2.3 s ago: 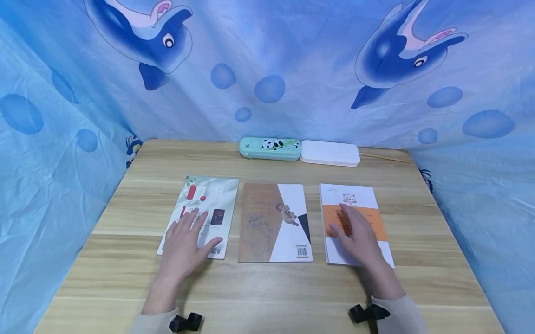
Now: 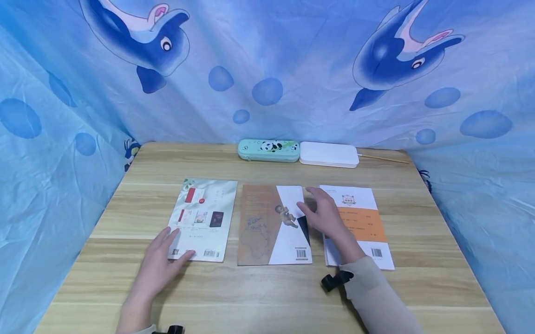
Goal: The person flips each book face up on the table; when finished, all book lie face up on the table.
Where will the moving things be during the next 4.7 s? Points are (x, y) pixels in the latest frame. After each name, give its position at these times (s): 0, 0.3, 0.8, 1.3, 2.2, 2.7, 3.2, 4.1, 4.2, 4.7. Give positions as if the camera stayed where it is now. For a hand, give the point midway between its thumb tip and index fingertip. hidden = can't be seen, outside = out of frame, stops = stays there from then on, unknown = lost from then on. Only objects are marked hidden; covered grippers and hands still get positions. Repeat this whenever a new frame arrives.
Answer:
left hand: (178, 242) (173, 244) (163, 249) (165, 252) (166, 252) (166, 252) (162, 253) (161, 255) stops
right hand: (297, 196) (290, 194) (278, 193) (266, 191) (250, 188) (241, 186) (232, 187) (230, 185) stops

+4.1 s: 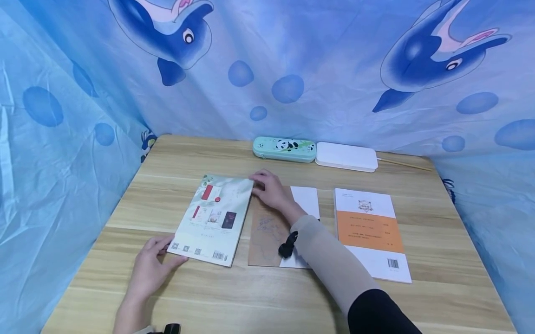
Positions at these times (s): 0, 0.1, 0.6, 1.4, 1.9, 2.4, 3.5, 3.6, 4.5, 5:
white magazine with pale green back: (211, 218) (211, 219) (212, 215) (208, 203) (207, 208) (222, 219) (224, 223) (224, 224) (219, 220) (216, 219)
left hand: (173, 249) (174, 250) (175, 252) (162, 245) (168, 251) (179, 260) (189, 212) (189, 209) (181, 230) (175, 248)
right hand: (244, 183) (243, 184) (244, 181) (243, 166) (241, 161) (243, 178) (256, 217) (257, 222) (258, 201) (250, 189)

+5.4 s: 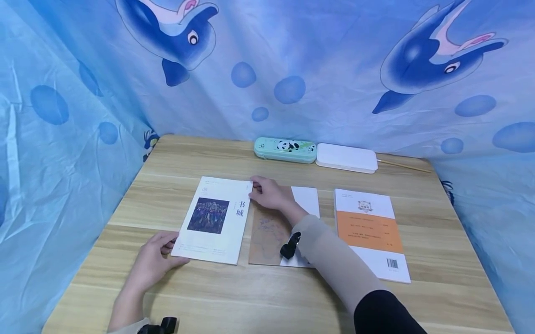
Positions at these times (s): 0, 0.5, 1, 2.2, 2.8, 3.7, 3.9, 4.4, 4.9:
brown and white Da Vinci art book: (286, 225) (286, 225) (286, 225) (286, 225) (287, 226) (290, 223) (293, 220) (298, 209) (295, 200)
left hand: (178, 249) (177, 249) (188, 235) (252, 245) (254, 252) (256, 252) (254, 248) (251, 239) (247, 232)
right hand: (243, 187) (242, 185) (255, 184) (301, 190) (309, 192) (321, 193) (326, 191) (336, 182) (336, 176)

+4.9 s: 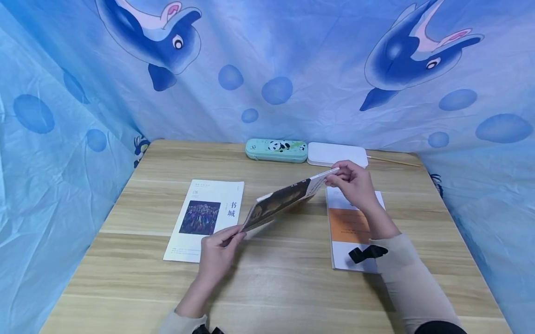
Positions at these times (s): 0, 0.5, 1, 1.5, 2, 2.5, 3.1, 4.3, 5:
brown and white Da Vinci art book: (287, 199) (281, 202) (276, 215) (275, 220) (275, 221) (275, 219) (275, 218) (285, 221) (285, 222)
left hand: (239, 233) (237, 234) (235, 236) (234, 230) (234, 208) (236, 207) (233, 221) (250, 245) (251, 241)
right hand: (326, 173) (317, 167) (300, 179) (296, 193) (301, 219) (303, 221) (307, 203) (300, 195) (302, 197)

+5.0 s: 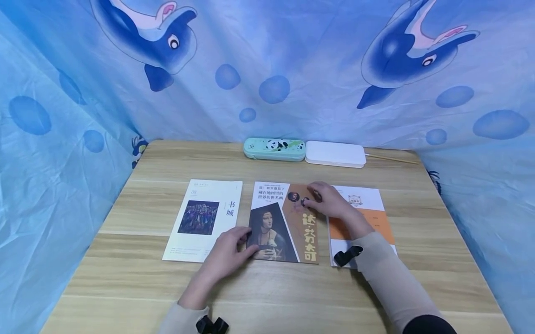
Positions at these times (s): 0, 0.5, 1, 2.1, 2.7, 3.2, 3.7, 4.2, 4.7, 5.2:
left hand: (250, 239) (268, 233) (287, 234) (312, 245) (321, 249) (330, 252) (331, 258) (328, 256) stops
right hand: (301, 195) (313, 191) (333, 190) (369, 195) (387, 196) (380, 195) (377, 196) (377, 201) (378, 203) (383, 201)

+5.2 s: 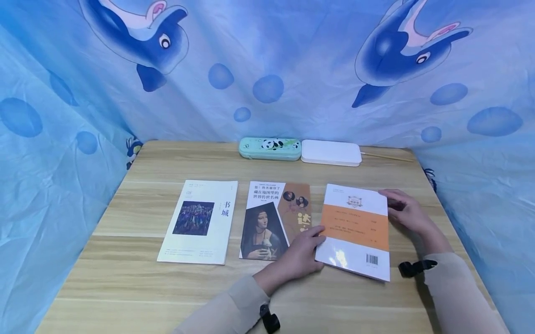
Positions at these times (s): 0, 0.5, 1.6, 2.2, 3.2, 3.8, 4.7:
orange and white illustrated book: (354, 229) (360, 224) (357, 208) (349, 227) stops
left hand: (322, 254) (324, 252) (315, 233) (308, 231) (303, 215) (307, 220) (319, 250)
right hand: (378, 200) (388, 197) (395, 180) (366, 184) (375, 215) (383, 218) (375, 197)

